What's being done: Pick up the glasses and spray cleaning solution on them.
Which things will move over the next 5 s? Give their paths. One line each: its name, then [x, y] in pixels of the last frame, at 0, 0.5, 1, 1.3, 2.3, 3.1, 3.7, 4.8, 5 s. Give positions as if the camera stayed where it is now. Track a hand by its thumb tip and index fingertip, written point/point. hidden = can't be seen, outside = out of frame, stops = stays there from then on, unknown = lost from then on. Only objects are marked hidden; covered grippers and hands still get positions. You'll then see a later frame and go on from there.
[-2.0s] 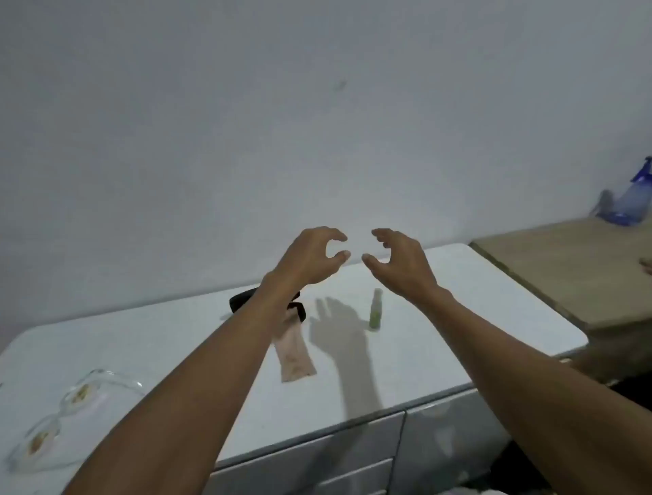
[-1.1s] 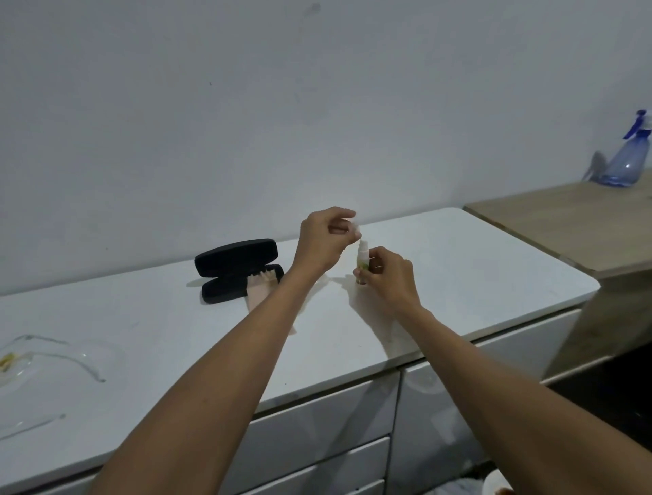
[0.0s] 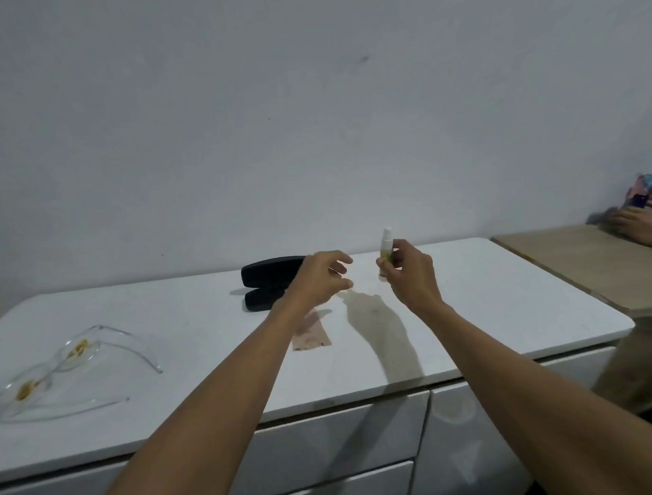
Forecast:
small spray bottle with green label: [386, 253] [187, 257] [82, 304] [100, 305] [143, 316] [114, 305] [56, 306] [138, 300] [115, 312]
clear-framed glasses: [59, 371] [59, 371] [59, 371] [52, 370] [92, 310] [81, 297] [79, 287] [85, 273] [91, 266]
left hand: [350, 285]/[349, 266] [133, 306]/[133, 290] outside/[11, 409] outside/[5, 398] [19, 333]/[17, 323] [2, 315]/outside [3, 306]/outside [1, 297]/outside [8, 289]/outside
right hand: [383, 259]/[385, 251] [191, 261]/[188, 213] [93, 308]/[82, 256] [109, 307]/[96, 256] [139, 314]/[132, 286] [122, 297]/[114, 277] [70, 301]/[58, 275] [146, 284]/[128, 270] [126, 294]/[108, 285]

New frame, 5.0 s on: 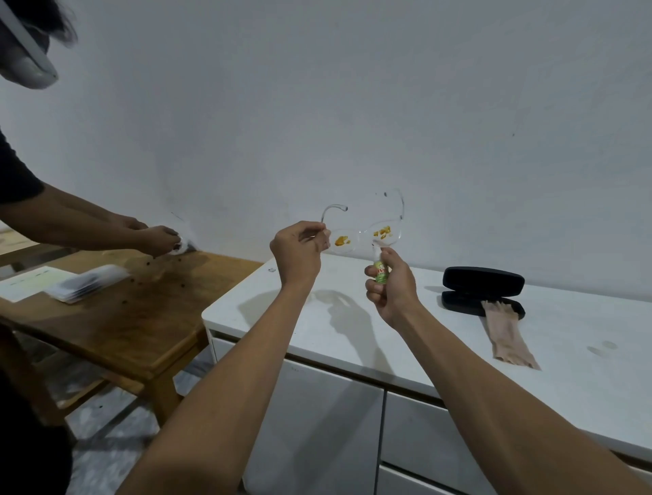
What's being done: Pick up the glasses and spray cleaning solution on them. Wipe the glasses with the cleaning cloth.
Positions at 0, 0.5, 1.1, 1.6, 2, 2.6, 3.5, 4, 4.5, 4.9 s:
small spray bottle with green label: [379, 268] [382, 273] [588, 307] outside stops
clear-framed glasses: [362, 234] [360, 241] [410, 265] [450, 281] [443, 279] [429, 285] [429, 276] [435, 273] [429, 267] [413, 277]
peach cleaning cloth: [507, 334] [507, 334] [507, 334] [507, 334] [507, 334] [505, 326] [443, 289] [441, 288] [439, 264] [428, 301]
left hand: [326, 235]/[323, 229] [323, 242]/[321, 236] [372, 260]/[374, 255] [411, 274]/[411, 270] [403, 273]/[403, 269] [392, 279]/[393, 276] [391, 276]/[389, 273] [398, 272]/[398, 270] [395, 269]/[395, 267] [375, 272]/[376, 270]
right hand: [381, 259]/[374, 249] [386, 265]/[380, 250] [578, 297]/[593, 290] [637, 354]/outside [546, 312]/[545, 300] [505, 349]/[497, 351] [460, 270]/[450, 279] [443, 263]/[450, 266] [443, 251]/[450, 252] [423, 280]/[429, 283]

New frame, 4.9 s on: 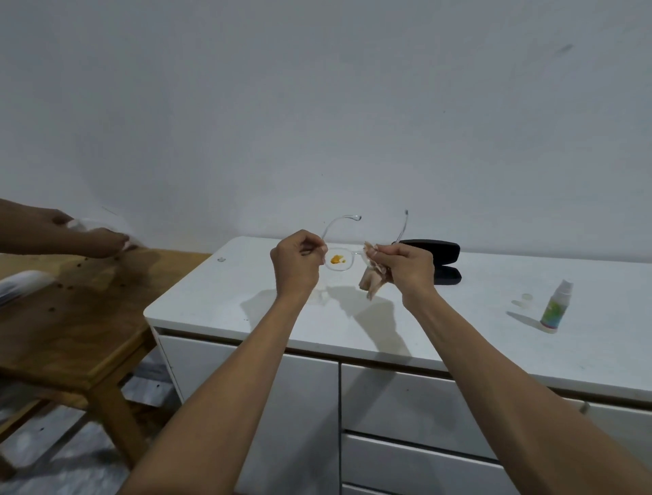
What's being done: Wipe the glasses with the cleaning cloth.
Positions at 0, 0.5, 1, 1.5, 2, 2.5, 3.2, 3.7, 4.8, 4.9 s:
clear-framed glasses: [357, 253] [360, 239] [348, 259] [360, 244] [356, 247] [355, 252] [352, 244] [357, 229] [351, 238] [356, 234]
peach cleaning cloth: [374, 275] [368, 244] [376, 278] [368, 256] [376, 258] [373, 273] [347, 267] [343, 244] [339, 271] [343, 263]
left hand: [321, 252]/[321, 250] [329, 236]/[328, 236] [315, 254]/[314, 254] [326, 237]/[327, 238] [321, 240]/[318, 244] [321, 247]/[320, 249] [317, 244]/[318, 247] [327, 240]/[329, 242] [320, 244]/[317, 247] [327, 242]/[323, 246]
right hand: [367, 255]/[373, 257] [368, 233]/[376, 234] [368, 262]/[373, 263] [368, 242]/[374, 241] [375, 244]/[381, 243] [368, 257]/[373, 257] [351, 258]/[357, 255] [333, 243]/[339, 237] [340, 256]/[340, 258] [352, 251]/[348, 253]

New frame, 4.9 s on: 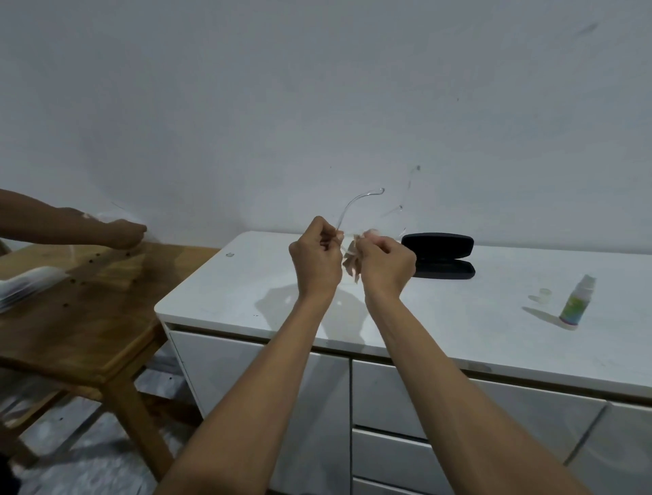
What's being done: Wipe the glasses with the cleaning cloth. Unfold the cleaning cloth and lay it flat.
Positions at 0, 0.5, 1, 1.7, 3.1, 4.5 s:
clear-framed glasses: [367, 228] [364, 235] [378, 226] [350, 233] [299, 271] [299, 271]
peach cleaning cloth: [354, 257] [347, 271] [359, 242] [353, 262] [371, 249] [431, 230]
left hand: [337, 236]/[333, 240] [330, 238]/[328, 241] [342, 243]/[343, 245] [315, 235]/[312, 237] [330, 237]/[328, 232] [421, 192]/[420, 188]
right hand: [363, 246]/[359, 247] [343, 255]/[342, 253] [353, 245]/[356, 237] [353, 245]/[354, 240] [392, 218]/[388, 217] [438, 198]/[453, 198]

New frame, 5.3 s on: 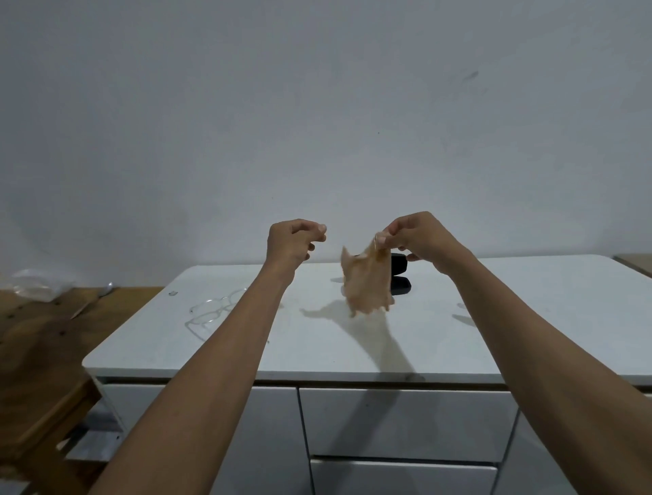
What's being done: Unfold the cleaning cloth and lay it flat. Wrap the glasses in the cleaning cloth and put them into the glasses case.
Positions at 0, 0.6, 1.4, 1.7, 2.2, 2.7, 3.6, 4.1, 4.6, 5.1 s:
clear-framed glasses: [224, 307] [224, 307] [224, 307] [224, 307] [224, 307] [224, 307] [211, 308] [301, 302] [367, 321] [366, 321]
peach cleaning cloth: [368, 278] [360, 276] [366, 322] [369, 336] [367, 333] stops
left hand: [323, 226]/[322, 233] [360, 266]/[362, 264] [341, 329]/[343, 331] [352, 312]/[340, 322] [343, 306]/[339, 302] [329, 305]/[326, 296] [193, 327]/[199, 323] [283, 272]/[286, 267] [335, 297]/[337, 290] [306, 311]/[328, 297]
right hand: [380, 243]/[385, 244] [380, 242]/[382, 244] [400, 327]/[391, 330] [388, 308]/[387, 315] [382, 308]/[379, 303] [366, 313]/[359, 302] [268, 306]/[260, 304] [354, 260]/[345, 258] [413, 285]/[399, 282] [428, 287]/[407, 275]

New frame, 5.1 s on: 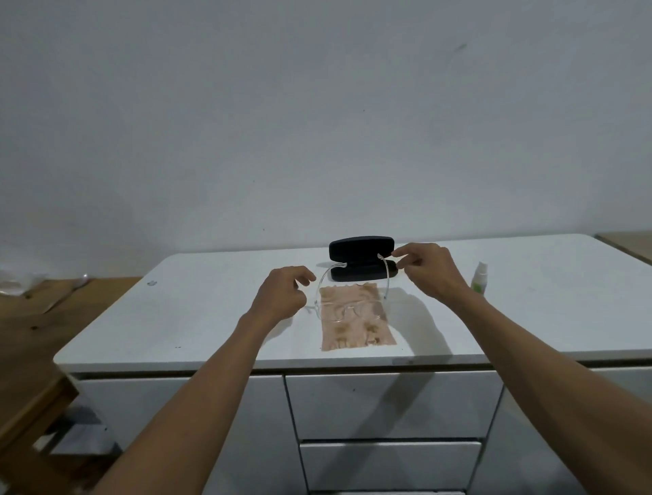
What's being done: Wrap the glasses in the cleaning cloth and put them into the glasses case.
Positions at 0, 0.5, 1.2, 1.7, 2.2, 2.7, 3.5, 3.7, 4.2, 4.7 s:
left hand: [291, 298]/[313, 283] [330, 290]/[327, 287] [316, 291]/[331, 288] [295, 292]/[313, 289] [333, 350]/[334, 340] [320, 315]/[325, 315] [316, 298]/[318, 293] [312, 299]/[319, 295] [314, 306]/[330, 299] [311, 304]/[323, 295]
right hand: [415, 270]/[394, 258] [373, 285]/[369, 282] [387, 285]/[373, 290] [392, 273]/[393, 289] [391, 342]/[385, 333] [383, 301]/[383, 304] [385, 290]/[387, 286] [387, 289]/[386, 286] [380, 287]/[372, 280] [368, 302]/[361, 293]

